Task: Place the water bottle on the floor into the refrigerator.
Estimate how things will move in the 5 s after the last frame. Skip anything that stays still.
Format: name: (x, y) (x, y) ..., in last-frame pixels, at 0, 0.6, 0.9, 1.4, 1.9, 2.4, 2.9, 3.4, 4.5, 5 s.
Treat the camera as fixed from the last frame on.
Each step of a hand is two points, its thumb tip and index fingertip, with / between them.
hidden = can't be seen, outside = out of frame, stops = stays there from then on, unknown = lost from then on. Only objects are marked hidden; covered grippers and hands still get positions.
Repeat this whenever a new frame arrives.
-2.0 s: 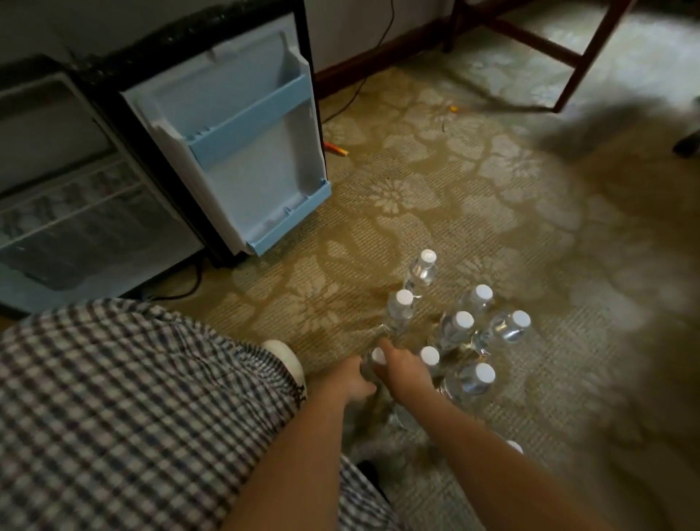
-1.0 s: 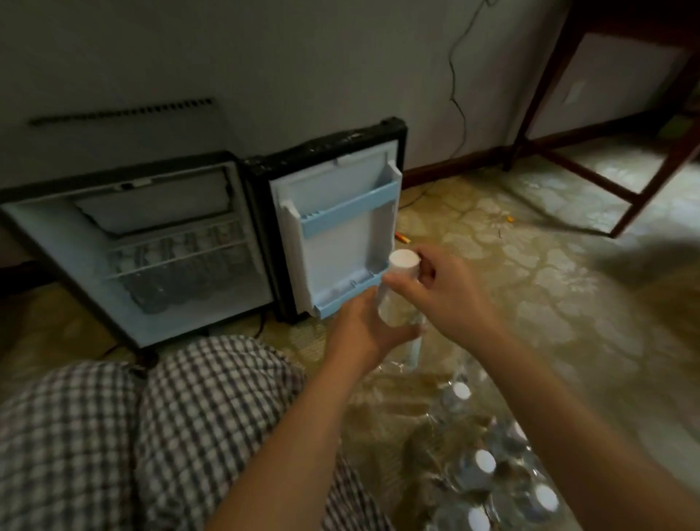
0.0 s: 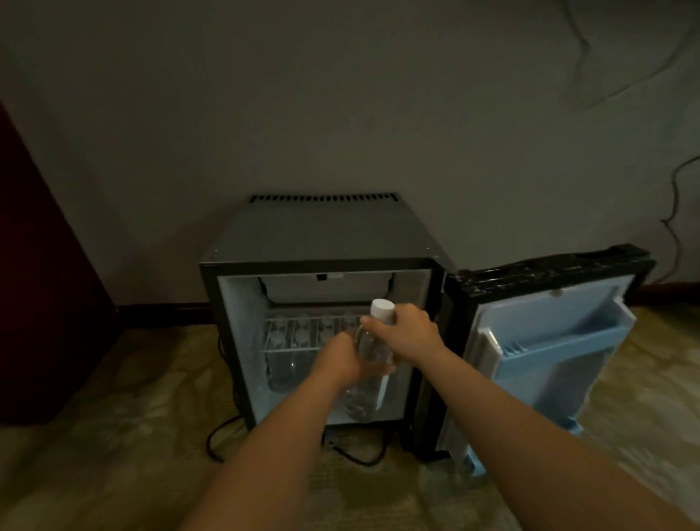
clear water bottle with white cap: (371, 362) (371, 378) (370, 380) (369, 366) (373, 358) (374, 354) (374, 354) (374, 354) hidden hidden
left hand: (399, 368)/(384, 348) (361, 380)/(355, 385) (355, 380)/(355, 386) (360, 365)/(368, 368) (364, 358)/(365, 359) (358, 367)/(359, 373) (362, 350)/(356, 366) (519, 447)/(501, 467) outside outside
right hand: (361, 316)/(384, 323) (364, 355)/(367, 360) (362, 369)/(366, 360) (370, 355)/(374, 359) (375, 364)/(382, 361) (372, 372)/(376, 372) (373, 370)/(376, 368) (540, 472)/(533, 449) outside outside

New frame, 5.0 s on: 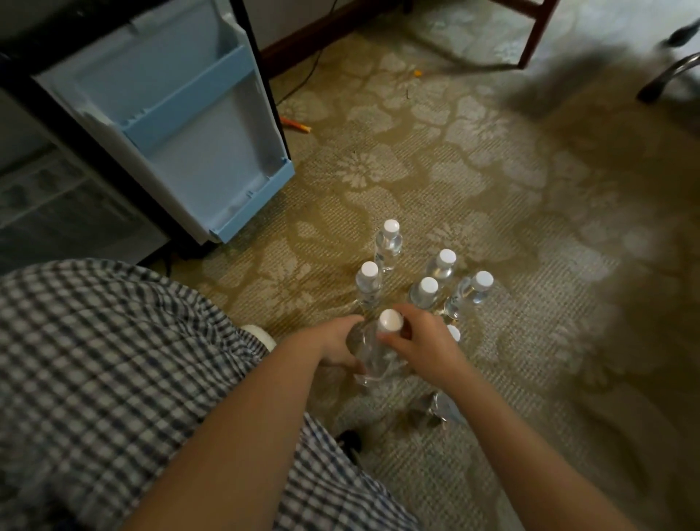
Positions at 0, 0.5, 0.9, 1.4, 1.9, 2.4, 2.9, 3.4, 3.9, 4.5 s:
clear water bottle with white cap: (378, 349) (254, 219) outside outside outside outside outside outside outside outside
left hand: (370, 371)/(367, 317) (295, 240)/(287, 186) (25, 144)/(7, 102) outside outside outside outside outside outside (127, 206)/(131, 224)
right hand: (378, 331)/(385, 324) (239, 176)/(263, 173) outside outside outside outside outside outside outside (214, 217)/(211, 213)

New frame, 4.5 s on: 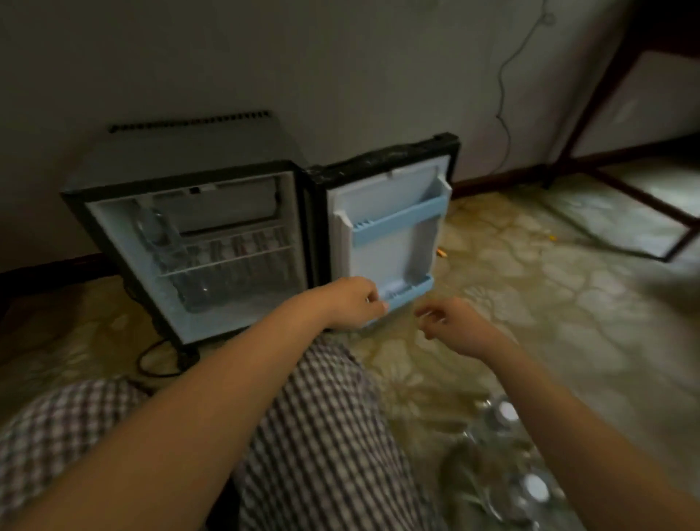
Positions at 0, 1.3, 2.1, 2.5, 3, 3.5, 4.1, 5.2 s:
clear water bottle with red and white label: (517, 498) (523, 472) (399, 247) (235, 232) (180, 229) (184, 234) (188, 230) (191, 228)
left hand: (388, 303)/(372, 312) (532, 520)/(503, 461) (431, 285)/(413, 233) (266, 258)/(253, 222) (199, 245)/(196, 224) (177, 244)/(186, 237) (182, 237)/(187, 235) (203, 251)/(209, 262)
right hand: (423, 326)/(416, 320) (531, 449)/(545, 446) (376, 179)/(401, 185) (198, 177)/(222, 166) (161, 216)/(172, 192) (168, 235)/(179, 213) (184, 227)/(196, 223) (235, 253)/(239, 256)

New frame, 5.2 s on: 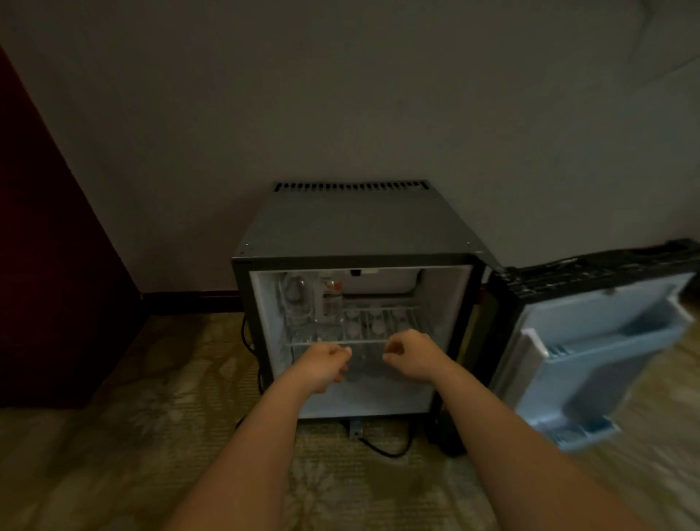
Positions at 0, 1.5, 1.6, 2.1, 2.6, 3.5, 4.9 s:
clear water bottle with white cap: outside outside outside outside outside (540, 380) (366, 315)
right hand: (382, 353)/(382, 354) outside outside outside outside (551, 322)/(554, 312) (361, 299)/(367, 292)

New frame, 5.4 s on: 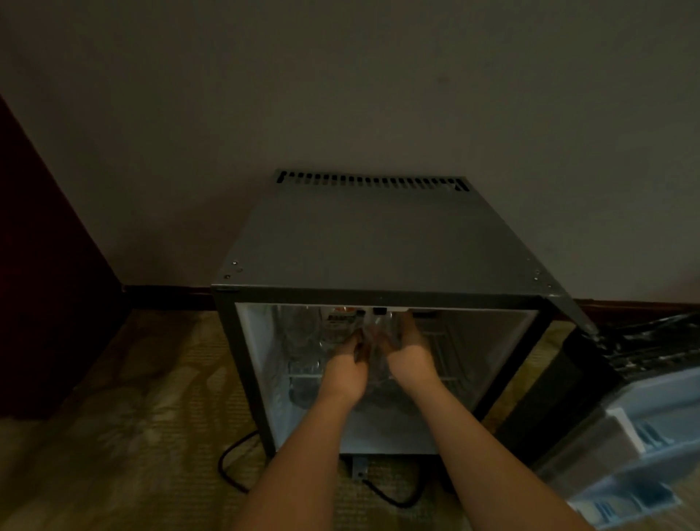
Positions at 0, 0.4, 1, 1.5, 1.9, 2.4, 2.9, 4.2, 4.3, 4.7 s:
left hand: (369, 345)/(372, 335) (363, 345)/(366, 337) (359, 363)/(363, 364) (396, 408)/(392, 438) outside unknown
right hand: (372, 328)/(381, 317) (375, 321)/(381, 317) (376, 347)/(389, 313) (422, 393)/(417, 396) (624, 507)/(597, 473) unknown

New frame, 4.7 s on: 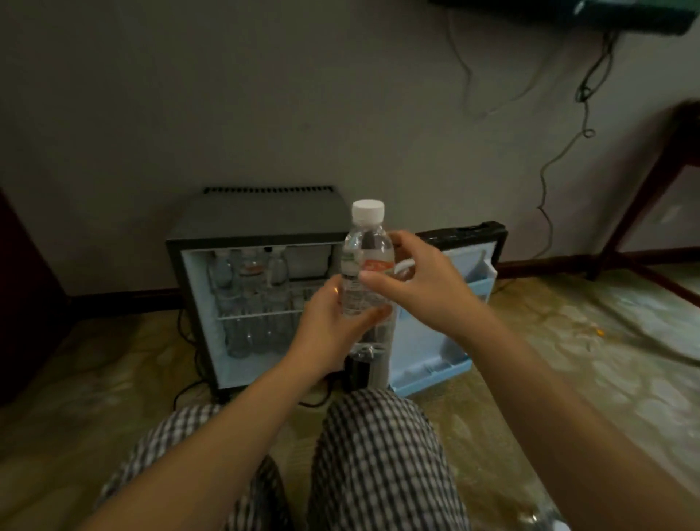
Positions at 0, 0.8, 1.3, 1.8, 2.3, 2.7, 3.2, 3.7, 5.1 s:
clear water bottle with red and white label: (367, 282) (302, 285) (301, 284) (301, 280) (299, 279) (298, 275) (298, 275) (298, 275) hidden
left hand: (387, 305)/(379, 282) (292, 287)/(297, 284) (287, 285)/(297, 284) (289, 282)/(294, 288) (286, 288)/(292, 287) (282, 301)/(286, 313) (330, 298)/(325, 311) (508, 411)/(496, 412) outside/(522, 528)
right hand: (358, 270)/(369, 241) (292, 279)/(305, 269) (292, 282)/(302, 269) (290, 273)/(302, 266) (297, 280)/(310, 271) (305, 294)/(305, 298) (347, 292)/(343, 292) (517, 400)/(506, 390) (569, 510)/(568, 500)

